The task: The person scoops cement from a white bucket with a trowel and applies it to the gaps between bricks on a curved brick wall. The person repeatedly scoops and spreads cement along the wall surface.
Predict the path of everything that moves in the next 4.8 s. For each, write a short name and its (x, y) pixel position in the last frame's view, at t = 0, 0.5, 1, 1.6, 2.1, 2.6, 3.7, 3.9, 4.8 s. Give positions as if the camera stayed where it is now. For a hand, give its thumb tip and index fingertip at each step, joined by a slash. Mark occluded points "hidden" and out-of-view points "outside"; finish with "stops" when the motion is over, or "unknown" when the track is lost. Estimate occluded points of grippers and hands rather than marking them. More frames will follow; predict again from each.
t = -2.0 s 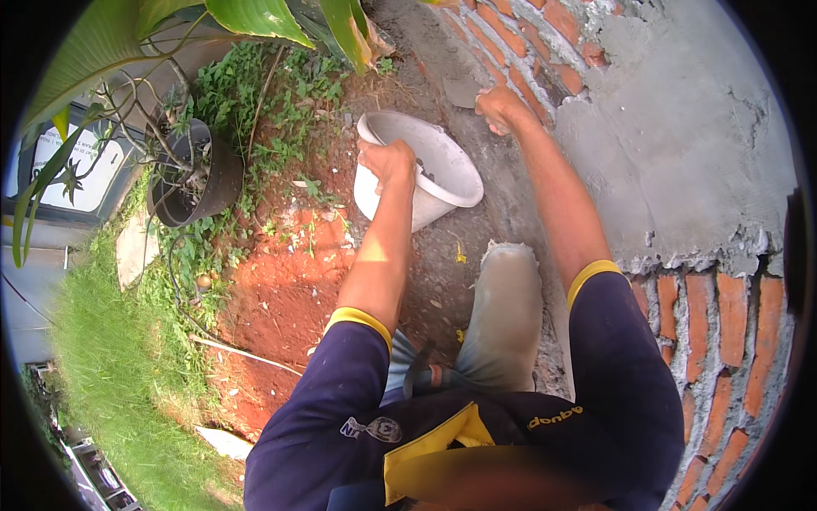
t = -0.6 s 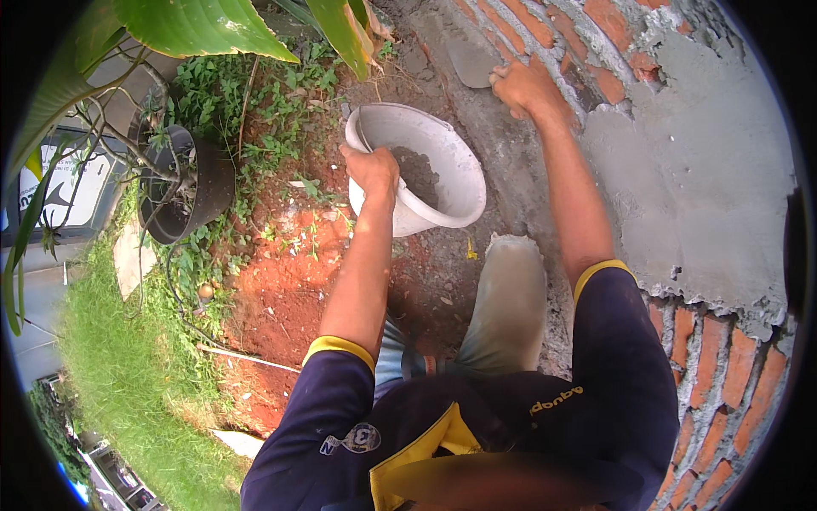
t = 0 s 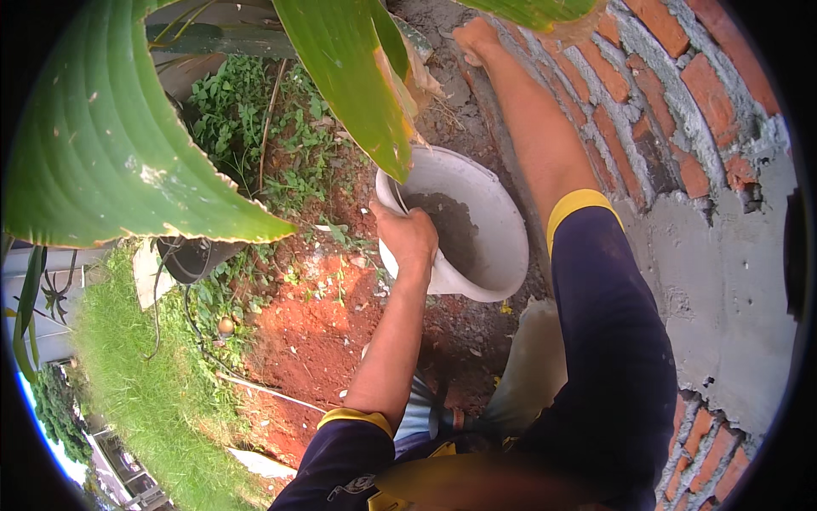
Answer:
white plastic bucket: (453, 224) (451, 221) (449, 224) (366, 245) (309, 211) (305, 191) (313, 196) (314, 190) (309, 199)
wooden-handled trowel: (451, 23) (464, 22) (511, 185) (587, 224) (470, 45) outside (476, 61) (452, 33) (434, 7)
left hand: (410, 214)/(376, 192) (412, 208)/(387, 196) (403, 213)/(380, 198) (307, 239)/(297, 227) (268, 235)/(248, 229) (263, 208)/(239, 197) (272, 208)/(255, 207) (272, 200)/(255, 196) (263, 216)/(242, 206)
right hand: (460, 32)/(465, 22) (479, 46)/(484, 32) (565, 256)/(561, 216) (634, 315)/(630, 248) (504, 66)/(501, 64) (447, 2)/(447, 2) (537, 109)/(536, 83) (514, 58)/(512, 41) (459, 19)/(464, 14)

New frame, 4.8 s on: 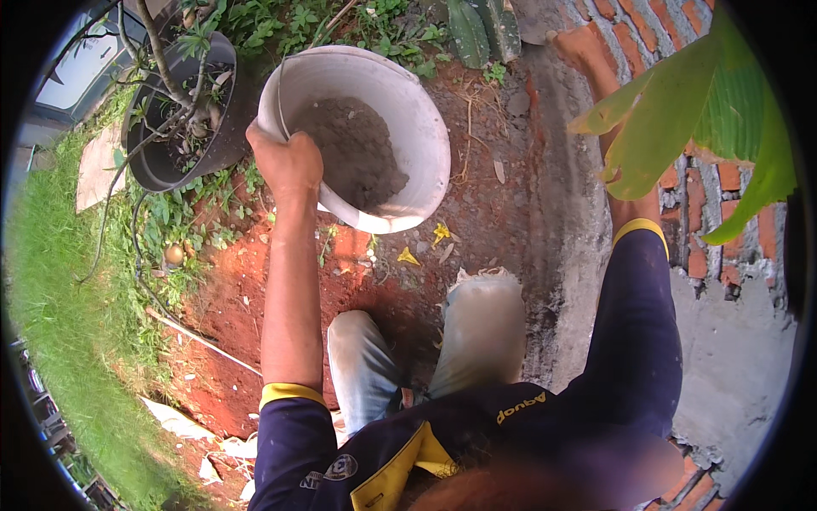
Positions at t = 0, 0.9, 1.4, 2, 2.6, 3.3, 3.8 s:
wooden-handled trowel: (536, 23) (539, 64) (518, 161) (512, 142) (504, 146) (508, 110) (402, 199)
left hand: (294, 135)/(268, 114) (304, 124)/(273, 109) (302, 128)/(279, 118) (296, 133)/(271, 122) (296, 131)/(270, 119) (298, 134)/(274, 123) (276, 141)/(253, 130)
right hand: (553, 46)/(555, 43) (583, 153)/(586, 135) (527, 193)/(532, 189) (512, 182)/(525, 175) (502, 197)/(510, 187) (527, 193)/(540, 165) (455, 322)/(482, 284)

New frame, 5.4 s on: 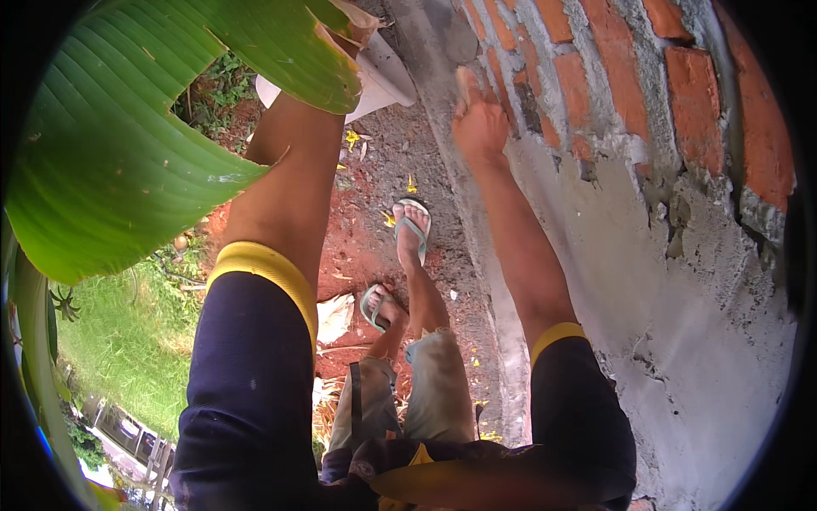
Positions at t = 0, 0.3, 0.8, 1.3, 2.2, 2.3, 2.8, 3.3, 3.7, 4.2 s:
white plastic bucket: (370, 77) (368, 67) (313, 41) (300, 33) (311, 56) (309, 59) (313, 190) (315, 412) (363, 446) (486, 407)
wooden-handled trowel: (457, 41) (437, 37) (467, 75) outside (464, 32) (442, 63) (486, 260) (382, 297) (304, 322) (231, 343)
left hand: (331, 33)/(306, 25) (305, 55)/(282, 50) (284, 47)/(261, 48) (274, 44)/(248, 50) (272, 57)/(246, 58) (266, 65)/(244, 65) (290, 218)/(268, 216) (320, 415)/(313, 420) (377, 448)/(391, 449) (501, 408)/(525, 397)
right hand: (464, 109)/(469, 78) (449, 101)/(451, 66) (469, 124)/(474, 88) (447, 38)/(443, 8) (471, 134)/(481, 96) (472, 190)/(481, 151) (499, 323)/(512, 293) (493, 305)/(493, 283) (218, 289)/(218, 270) (222, 335)/(222, 323)

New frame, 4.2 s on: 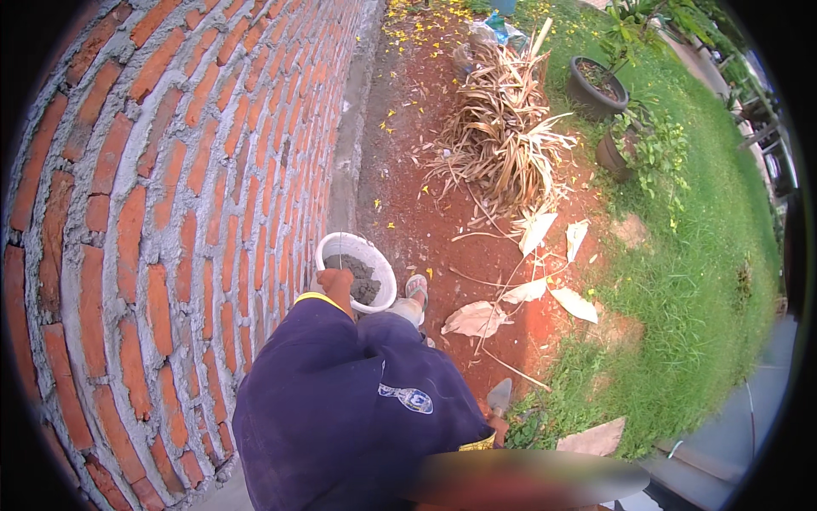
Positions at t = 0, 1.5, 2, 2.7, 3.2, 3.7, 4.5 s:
white plastic bucket: (356, 271) (371, 132) (378, 65) (396, 23) outside outside outside
wooden-handled trowel: (499, 396) hidden hidden (465, 25) outside outside outside
left hand: (343, 274)/(323, 276) (357, 126)/(361, 134) (360, 60)/(357, 69) (378, 19)/(372, 23) outside outside outside
right hand: (492, 410)/(486, 414) (467, 159)/(468, 164) (475, 132)/(476, 137) (466, 25)/(470, 26) outside outside outside

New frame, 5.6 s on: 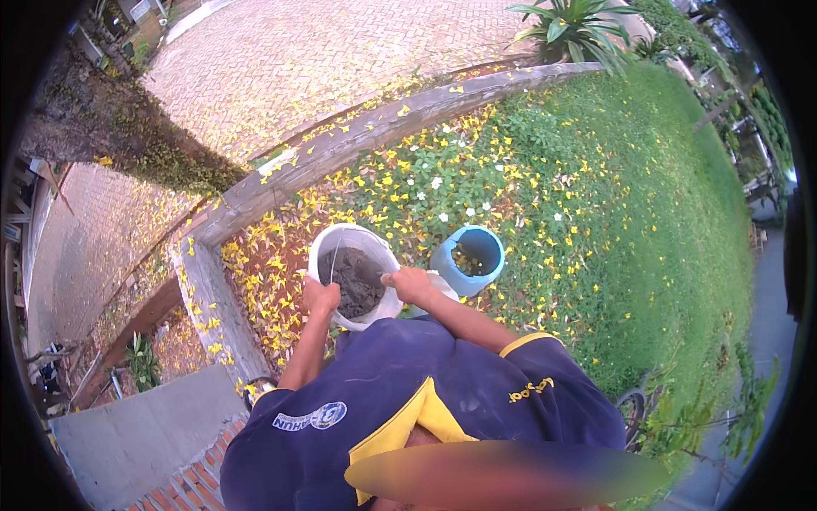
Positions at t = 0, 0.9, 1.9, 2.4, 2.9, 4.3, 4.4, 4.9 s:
white plastic bucket: (356, 276) (366, 137) (419, 77) (363, 92) (345, 106) (342, 123) stops
wooden-handled trowel: (370, 272) (401, 148) (423, 85) (385, 86) (360, 90) (363, 102) stops
left hand: (329, 288)/(312, 280) (343, 139)/(325, 127) (424, 75)/(420, 80) (374, 85)/(370, 91) (342, 96)/(342, 105) (338, 118)/(326, 126) (345, 110)/(331, 116) (334, 73)/(319, 73)
right hand: (398, 286)/(389, 284) (368, 114)/(365, 110) (442, 62)/(448, 62) (472, 182)/(475, 190) (488, 155)/(491, 162) (503, 115)/(503, 118) (502, 106)/(502, 109) (472, 89)/(483, 92)

